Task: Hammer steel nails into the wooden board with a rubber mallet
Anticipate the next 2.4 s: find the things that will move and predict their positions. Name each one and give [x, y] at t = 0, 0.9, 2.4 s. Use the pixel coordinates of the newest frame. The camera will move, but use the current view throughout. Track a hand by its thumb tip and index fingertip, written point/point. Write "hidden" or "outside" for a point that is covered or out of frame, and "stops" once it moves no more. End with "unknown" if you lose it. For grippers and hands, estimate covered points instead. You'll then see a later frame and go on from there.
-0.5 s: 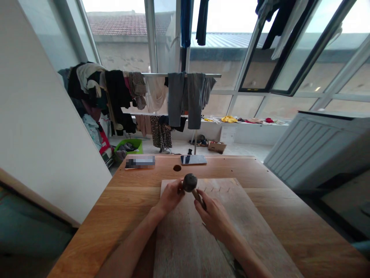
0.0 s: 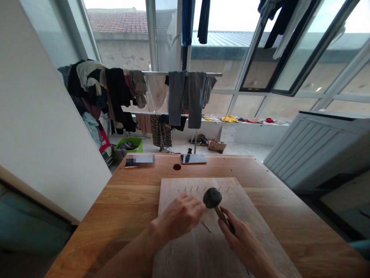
black rubber mallet with wooden handle: [217, 207] [218, 209] [192, 188]
steel nail: [206, 227] [178, 186] [177, 188]
left hand: [200, 213]/[203, 210] [181, 185]/[183, 184] [178, 189]/[181, 183]
right hand: [219, 219]/[215, 210] [220, 221]/[216, 212] [193, 197]/[189, 192]

